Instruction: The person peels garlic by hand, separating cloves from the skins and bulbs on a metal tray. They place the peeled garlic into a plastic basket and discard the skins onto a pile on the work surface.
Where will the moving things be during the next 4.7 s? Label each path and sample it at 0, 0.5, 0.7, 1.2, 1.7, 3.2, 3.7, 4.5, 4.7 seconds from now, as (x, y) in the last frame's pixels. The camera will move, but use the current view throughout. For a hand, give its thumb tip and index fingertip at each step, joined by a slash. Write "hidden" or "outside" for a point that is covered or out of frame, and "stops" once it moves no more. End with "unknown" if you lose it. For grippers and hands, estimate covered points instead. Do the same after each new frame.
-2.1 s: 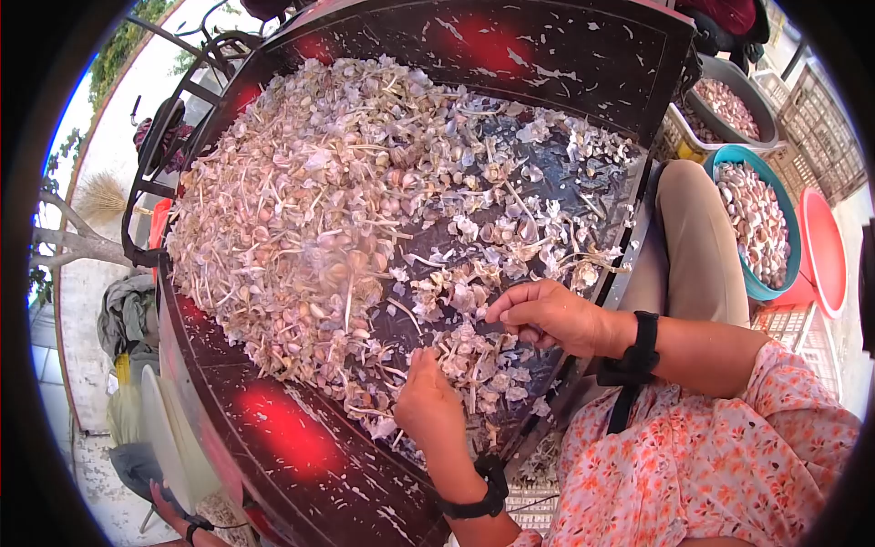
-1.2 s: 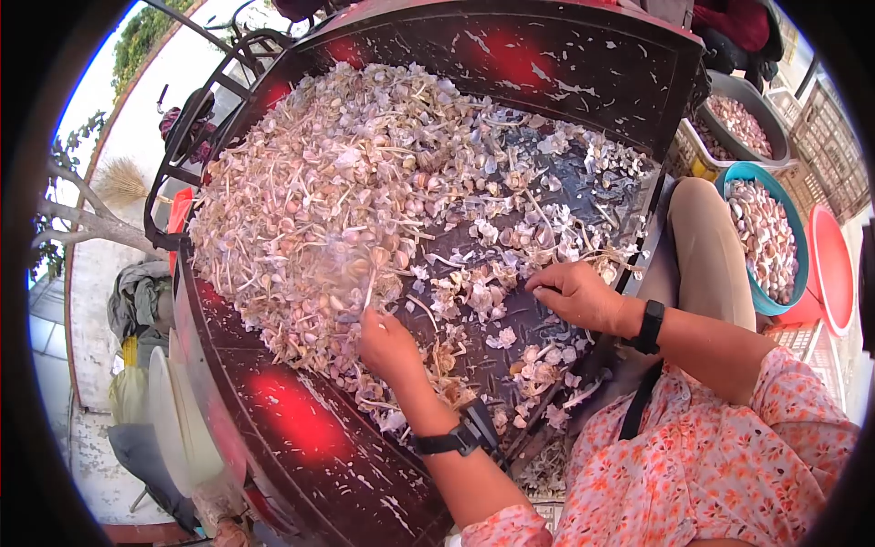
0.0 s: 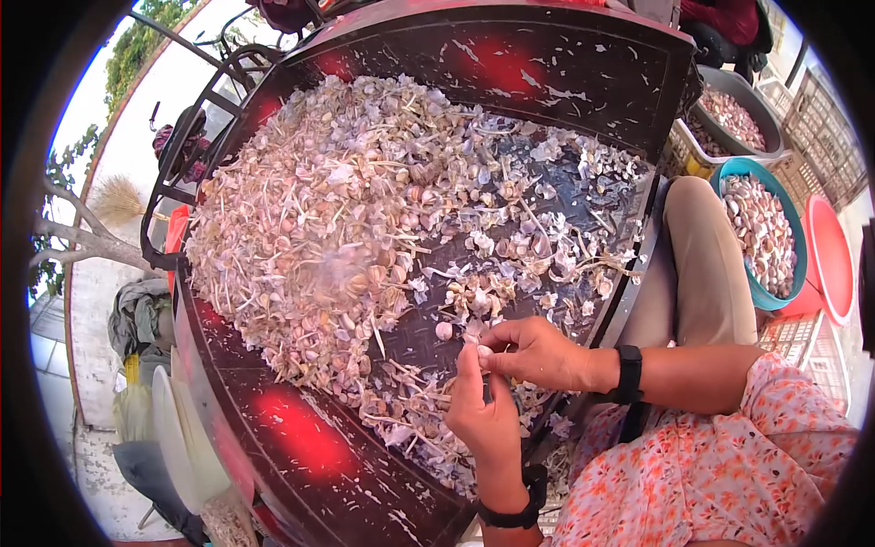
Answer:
white garlic clove: (483, 351) (502, 355) (506, 340) (517, 324) (690, 275) hidden hidden hidden hidden
pinkish garlic clove: (444, 331) (446, 325) (452, 331) (474, 351) (636, 395) (713, 388) hidden hidden hidden
left hand: (488, 367)/(468, 346) (439, 332)/(427, 322) (453, 342)/(443, 331) (463, 364)/(453, 336) (605, 409)/(597, 358) (692, 381)/(692, 356) (856, 344)/(849, 302) (377, 289)/(376, 285) (398, 269)/(394, 270)
right hand: (485, 358)/(486, 356) (510, 350)/(482, 349) (514, 337)/(487, 337) (523, 318)/(500, 320) (695, 253)/(678, 258) (729, 386)/(712, 386) (786, 363)/(773, 367) (689, 322)/(679, 321) (683, 316)/(673, 312)

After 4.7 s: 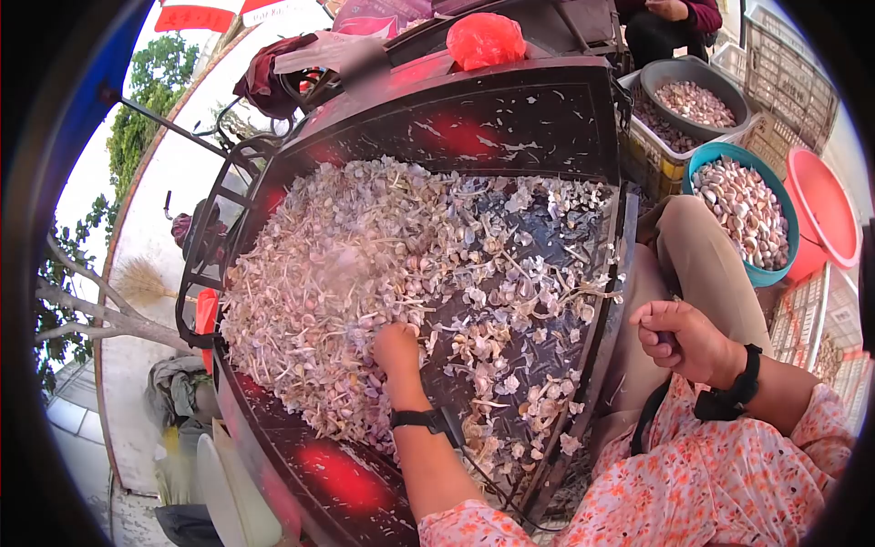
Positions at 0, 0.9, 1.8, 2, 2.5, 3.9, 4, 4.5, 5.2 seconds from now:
pale garlic clove: hidden (498, 337) (584, 321) (594, 323) hidden hidden hidden hidden hidden
garlic clove with papery skin: hidden hidden hidden hidden (537, 345) (449, 328) (499, 321) hidden hidden
left hand: (409, 330)/(406, 331) (480, 338)/(490, 327) (607, 545)/(637, 538) (591, 507)/(617, 479) (525, 356)/(523, 332) (449, 325)/(448, 329) (495, 320)/(495, 316) (577, 518)/(594, 501) outside
right hand: (649, 323)/(637, 323) (539, 338)/(525, 333) (574, 293)/(556, 297) (581, 287)/(562, 302) (605, 285)/(588, 293) (545, 322)/(535, 329) (537, 322)/(526, 318) (632, 497)/(595, 480) outside

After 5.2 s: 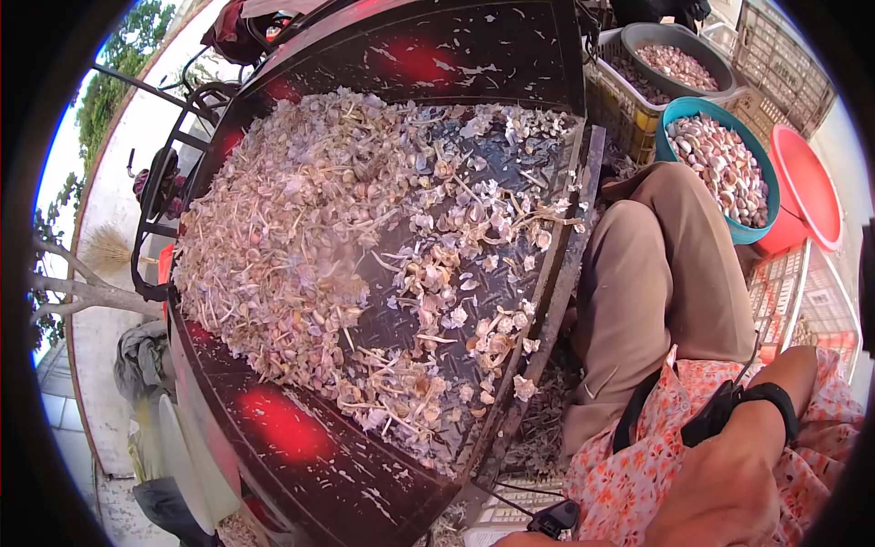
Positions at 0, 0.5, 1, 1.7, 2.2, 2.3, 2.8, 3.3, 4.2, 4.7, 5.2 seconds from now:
plump white garlic clove: hidden hidden hidden hidden hidden hidden (461, 351) (467, 322) (442, 318) (464, 323) (493, 343)
left hand: outside outside outside (505, 441)/(480, 423) (510, 304)/(484, 272) (520, 330)/(504, 297) (473, 361)/(468, 344) (479, 340)/(458, 325) (446, 328)/(437, 315) (463, 332)/(456, 321) (480, 341)/(479, 331)
right hand: outside outside outside (844, 304)/(839, 294) (724, 317)/(717, 300) (678, 325)/(666, 311) (509, 284)/(495, 279) (469, 329)/(462, 324) (439, 308)/(429, 308) (461, 323)/(458, 328) (502, 344)/(492, 344)

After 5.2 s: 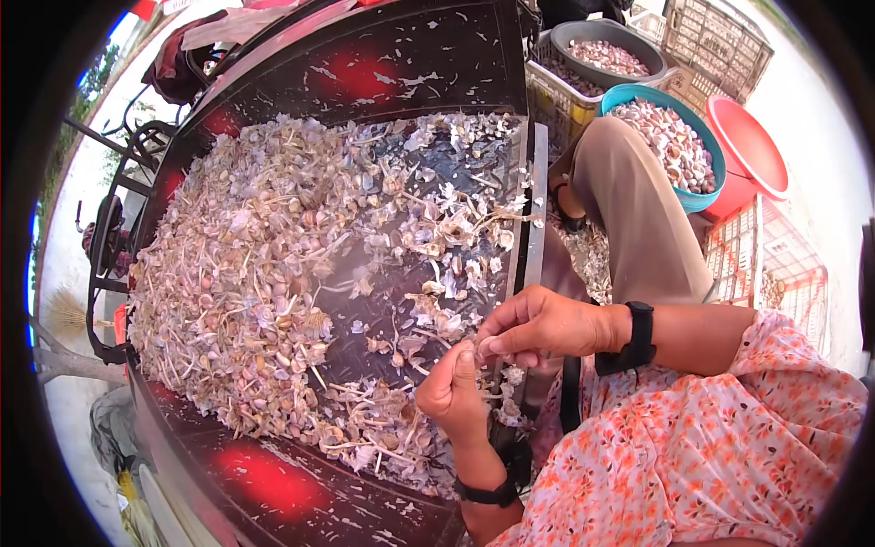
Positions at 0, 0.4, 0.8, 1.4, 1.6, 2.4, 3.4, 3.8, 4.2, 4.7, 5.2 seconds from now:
plump white garlic clove: (479, 350) (579, 278) hidden hidden hidden hidden hidden hidden hidden hidden hidden
small pink garlic clove: hidden hidden hidden hidden hidden hidden hidden hidden (469, 324) (499, 327) (545, 355)
left hand: (463, 351)/(459, 341) (441, 353)/(418, 330) (419, 295)/(414, 282) (502, 308)/(493, 296) (536, 337)/(520, 312) (312, 402)/(292, 401) (402, 360)/(365, 348) (342, 394)/(334, 388) (465, 331)/(457, 328) (492, 323)/(498, 326) (449, 380)/(429, 370)
right hand: (491, 347)/(478, 351) (590, 273)/(566, 283) (678, 114)/(665, 96) (571, 268)/(552, 261) (566, 278)/(548, 274) (566, 281)/(550, 283) (543, 301)/(526, 303) (533, 305)/(516, 307) (478, 334)/(464, 332) (518, 332)/(526, 341) (797, 410)/(770, 461)

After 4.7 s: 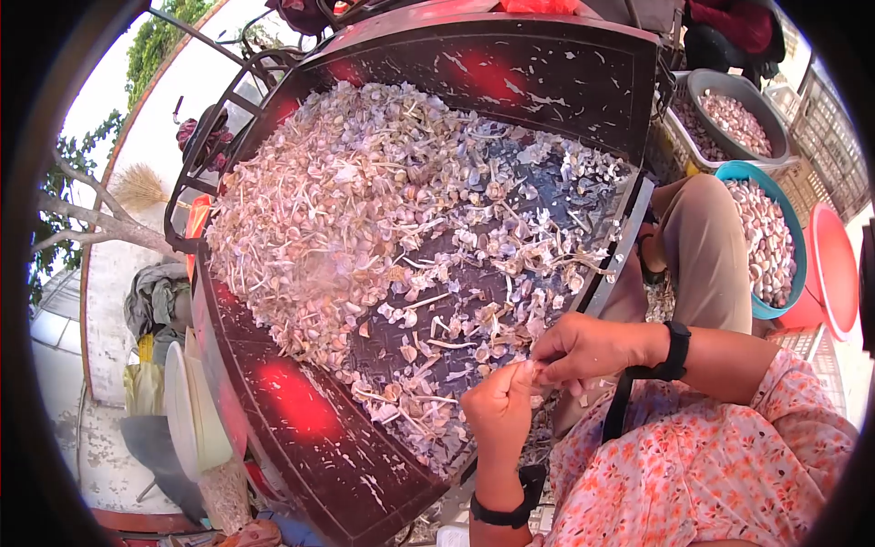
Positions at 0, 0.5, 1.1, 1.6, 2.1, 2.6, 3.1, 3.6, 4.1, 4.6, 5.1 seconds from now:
small pink garlic clove: (533, 366) (548, 413) (576, 517) hidden hidden hidden hidden hidden hidden hidden hidden
small pale garlic clove: hidden hidden hidden (516, 372) (533, 394) hidden hidden hidden hidden hidden hidden
tan garlic clove with loose skin: hidden hidden hidden hidden hidden hidden hidden hidden (409, 313) (488, 329) hidden
left hand: (528, 362)/(533, 364) (478, 387)/(466, 372) (403, 354)/(401, 343) (503, 376)/(500, 361) (528, 384)/(521, 362) (362, 336)/(347, 330) (527, 318)/(518, 298) (548, 328)/(535, 302) (414, 322)/(405, 315) (491, 340)/(482, 313) (403, 305)/(393, 293)
right hand: (545, 377)/(549, 385) outside (587, 505)/(547, 508) (514, 381)/(515, 390) (534, 408)/(533, 410) (537, 366)/(526, 382) (554, 307)/(536, 308) (846, 240)/(843, 237) (739, 186)/(727, 181) (510, 322)/(494, 334) outside

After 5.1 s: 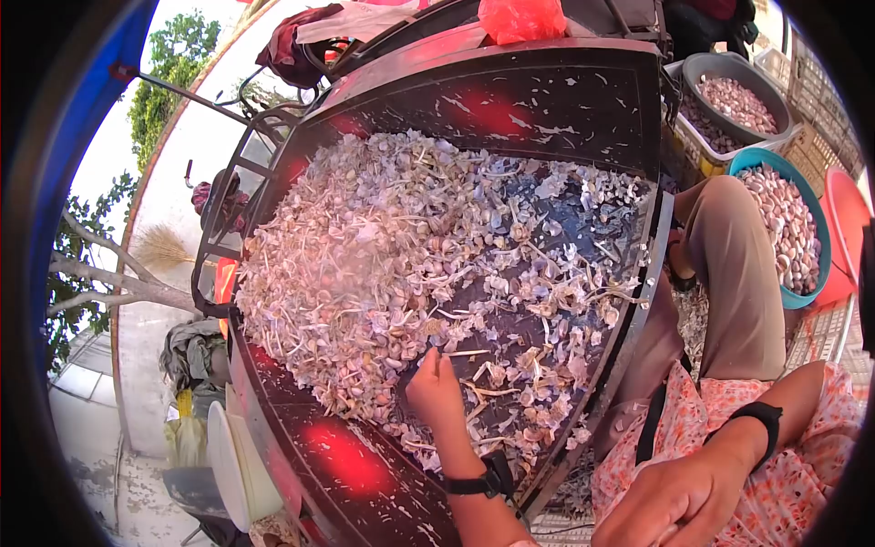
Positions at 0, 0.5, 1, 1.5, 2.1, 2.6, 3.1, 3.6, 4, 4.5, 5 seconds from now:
tan garlic clove with loose skin: hidden hidden hidden (627, 504) (609, 417) (610, 406) hidden hidden hidden hidden hidden
slender garlic clove with long skin: hidden (452, 344) (469, 372) (507, 445) (539, 469) (565, 490) (577, 478) (561, 469) (595, 459) hidden hidden
left hand: (443, 359)/(432, 349) (457, 352)/(456, 350) (468, 384)/(464, 355) (526, 459)/(501, 426) (559, 476)/(529, 446) (585, 496)/(568, 469) (595, 476)/(584, 453) (561, 471)/(560, 447) (570, 474)/(561, 444) (445, 451)/(420, 445) (476, 425)/(469, 411)
right hand: outside outside outside (639, 497)/(582, 497) (631, 404)/(592, 414) (634, 389)/(603, 389) (798, 236)/(785, 225) (570, 459)/(556, 469) (605, 469)/(579, 452) (852, 378)/(853, 361) (709, 370)/(698, 362)

